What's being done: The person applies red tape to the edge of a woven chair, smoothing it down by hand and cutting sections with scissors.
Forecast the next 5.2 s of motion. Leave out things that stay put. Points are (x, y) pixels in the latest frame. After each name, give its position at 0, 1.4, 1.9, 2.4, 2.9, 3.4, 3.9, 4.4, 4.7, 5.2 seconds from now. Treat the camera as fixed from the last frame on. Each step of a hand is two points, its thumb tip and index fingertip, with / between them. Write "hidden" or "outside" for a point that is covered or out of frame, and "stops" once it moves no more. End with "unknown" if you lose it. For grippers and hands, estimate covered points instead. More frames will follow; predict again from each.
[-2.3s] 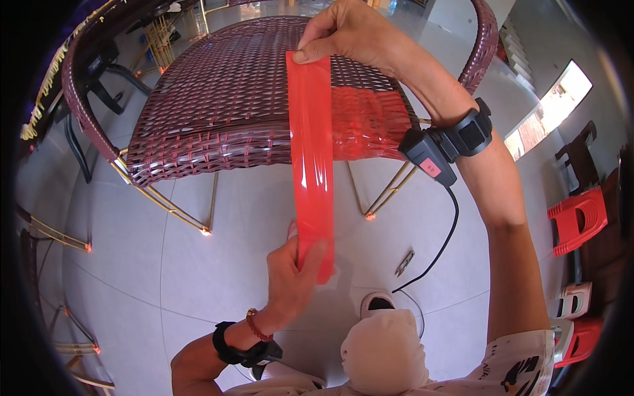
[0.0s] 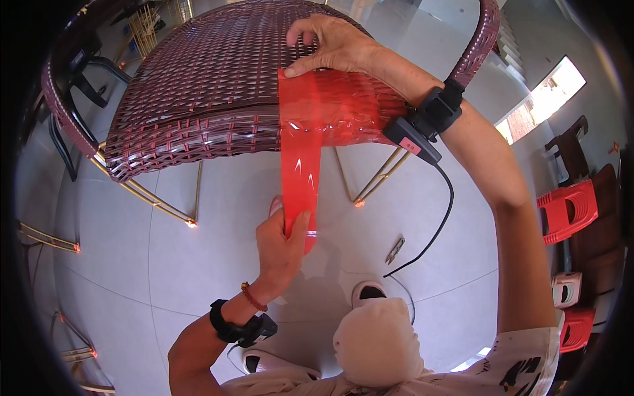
roll of red tape: (297, 228) (298, 226) (298, 206) (294, 191) (288, 181) (292, 185) (300, 188) stops
small metal scissors: (394, 249) (394, 249) (394, 249) (394, 249) (394, 249) (392, 257) (327, 175) (306, 177) (300, 178) (294, 180)
left hand: (303, 213)/(305, 217) (307, 210)/(302, 220) (305, 197)/(304, 205) (301, 174)/(280, 170) (293, 169)/(280, 148) (297, 172)/(290, 157) (302, 174)/(303, 166) (301, 172)/(303, 165) (299, 173)/(303, 168) (302, 174)/(306, 171)
right hand: (290, 72)/(291, 41) (285, 113)/(294, 69) (305, 158)/(280, 86) (331, 203)/(315, 196) (418, 272)/(418, 263) (398, 262)/(394, 256) (353, 176)/(347, 174) (329, 176)/(328, 168) (326, 176)/(324, 170) (319, 178)/(315, 168)

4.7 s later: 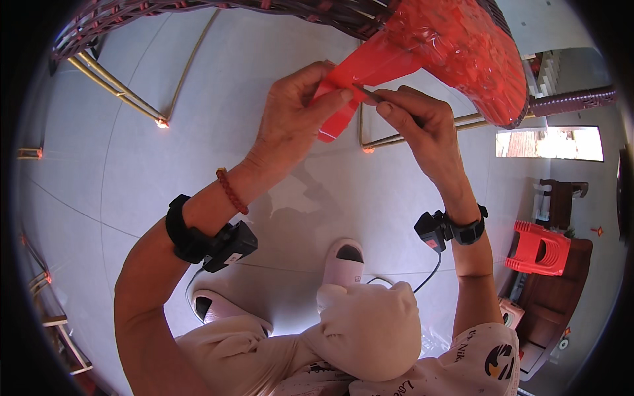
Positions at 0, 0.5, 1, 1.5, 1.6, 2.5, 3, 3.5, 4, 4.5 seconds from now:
roll of red tape: (334, 111) (336, 115) (335, 118) (282, 124) (258, 116) (251, 112) (258, 116) (269, 122) (271, 124) (262, 125)
small metal scissors: (374, 97) (373, 97) (375, 99) (353, 143) (341, 185) (339, 233) stops
left hand: (345, 89)/(350, 86) (348, 92)/(353, 90) (351, 95)/(352, 92) (292, 107)/(294, 102) (268, 98)/(268, 95) (261, 90)/(260, 87) (266, 96)/(265, 92) (279, 96)/(278, 94) (281, 99)/(279, 97) (272, 99)/(273, 96)
right hand: (380, 109)/(374, 99) (371, 106)/(366, 92) (364, 104)/(357, 93) (351, 151)/(349, 139) (339, 193)/(337, 182) (352, 61)/(371, 29) (369, 35)/(403, 11) (374, 30)/(386, 10) (417, 24)/outside (408, 22)/outside

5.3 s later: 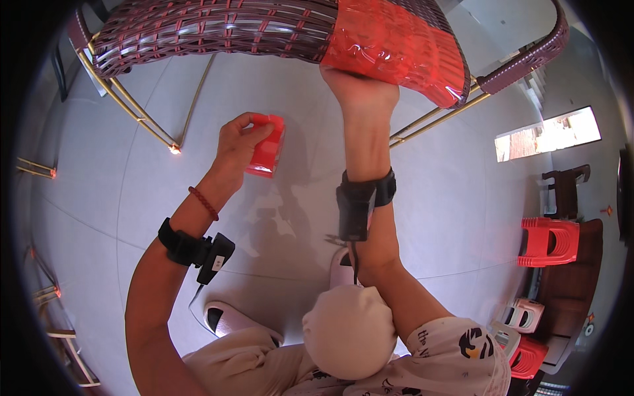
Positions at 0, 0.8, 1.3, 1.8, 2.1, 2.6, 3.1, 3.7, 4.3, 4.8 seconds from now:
roll of red tape: (265, 146) (267, 138) (272, 133) (257, 130) (244, 128) (263, 122) (256, 125) (236, 134) (246, 155) (250, 143)
left hand: (272, 123)/(271, 124) (273, 117)/(274, 115) (276, 111)/(276, 109) (260, 108)/(260, 107) (245, 106)/(245, 104) (263, 100)/(265, 98) (253, 104)/(255, 104) (235, 114)/(236, 115) (239, 124)/(241, 125) (253, 125)/(256, 123)
right hand: (390, 43)/(375, 20) (404, 48)/(384, 22) (380, 41)/(360, 22) (332, 44)/(307, 23) (336, 16)/outside (349, 40)/(314, 22) (279, 39)/(279, 20) (215, 47)/(218, 11) (146, 104)/(136, 88) (271, 129)/(244, 84)

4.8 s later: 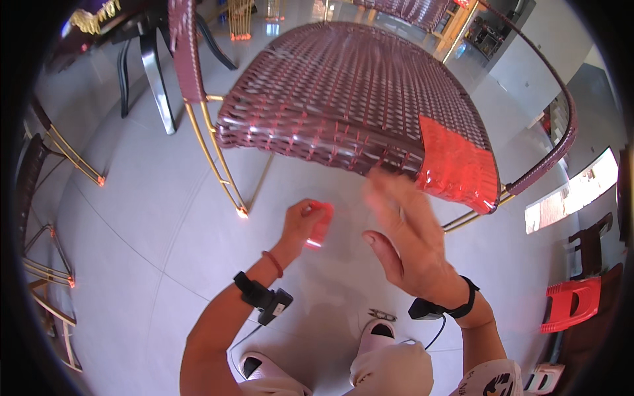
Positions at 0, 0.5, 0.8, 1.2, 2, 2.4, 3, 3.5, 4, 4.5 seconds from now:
roll of red tape: (319, 225) (314, 238) (317, 235) (320, 231) (328, 222) (353, 240) (362, 270) (375, 267) (375, 266) (359, 263)
left hand: (325, 210)/(326, 208) (319, 204)/(320, 203) (324, 205)/(327, 204) (322, 212)/(325, 207) (335, 204)/(338, 205) (355, 232)/(364, 218) (368, 261)/(364, 218) (384, 267)/(380, 258) (378, 278)/(373, 274) (366, 257)/(360, 256)
right hand: (368, 232)/(360, 203) (250, 162)/(283, 101) (207, 169)/(213, 116) (253, 243)/(244, 219) (379, 214)/(371, 207) (369, 227)/(368, 213) (394, 254)/(394, 248) (435, 226)/(437, 225) (447, 213)/(448, 213) (458, 164)/(454, 155)

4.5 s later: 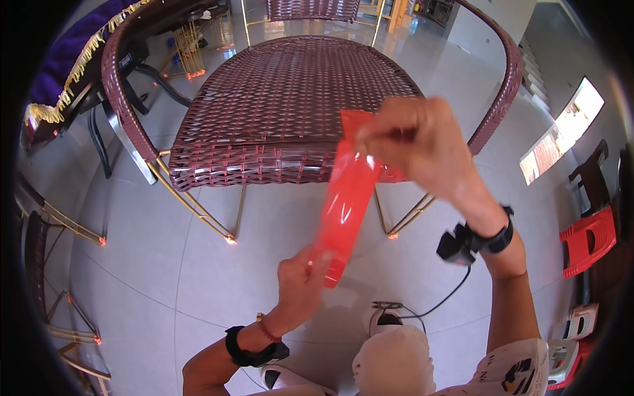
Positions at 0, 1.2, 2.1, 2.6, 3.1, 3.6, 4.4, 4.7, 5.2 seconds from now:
roll of red tape: (326, 262) (317, 265) (321, 259) (322, 253) (321, 251) (327, 249) (324, 248) (325, 247) (328, 244)
left hand: (329, 255)/(328, 256) (328, 245)/(329, 253) (332, 236)/(330, 250) (331, 233)/(327, 255) (330, 233)/(328, 253) (336, 231)/(330, 252) (332, 230)/(328, 250) (332, 231)/(328, 252) (335, 231)/(333, 241)
right hand: (372, 147)/(366, 140) (323, 92)/(321, 86) (324, 107)/(323, 97) (327, 113)/(326, 105) (328, 119)/(330, 107) (336, 137)/(328, 120) (290, 180)/(301, 124) (338, 150)/(344, 113) (322, 154)/(345, 131)

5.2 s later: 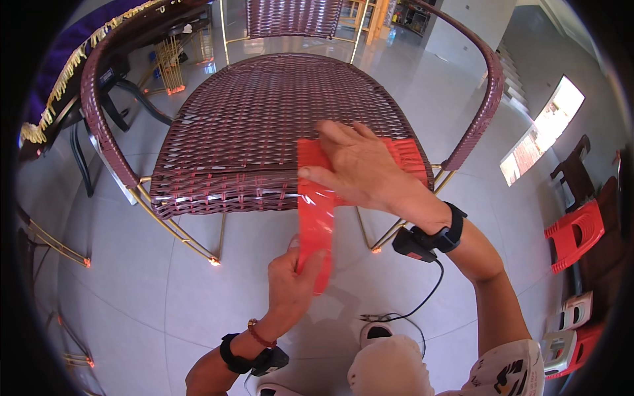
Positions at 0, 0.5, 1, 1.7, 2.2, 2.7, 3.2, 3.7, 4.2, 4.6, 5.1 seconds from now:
roll of red tape: (313, 265) (309, 252) (303, 238) (307, 236) (304, 231) (304, 236) (310, 238) stops
small metal scissors: (375, 318) (375, 318) (375, 318) (375, 318) (375, 318) (378, 320) (374, 277) (361, 230) (338, 222) (332, 220) (337, 221)
left hand: (319, 252)/(318, 262) (317, 241)/(320, 246) (312, 230)/(312, 235) (314, 236)/(306, 225) (312, 219)/(306, 205) (310, 223)/(305, 213) (315, 226)/(315, 215) stops
right hand: (303, 177)/(325, 152) (337, 271)/(333, 255) (314, 232)/(314, 214) (313, 219)/(316, 211) (382, 255)/(381, 231) (385, 320)/(381, 313) (382, 288)/(375, 284) (368, 238)/(361, 232) (346, 228)/(343, 221) (338, 226)/(336, 220) (344, 229)/(343, 223)

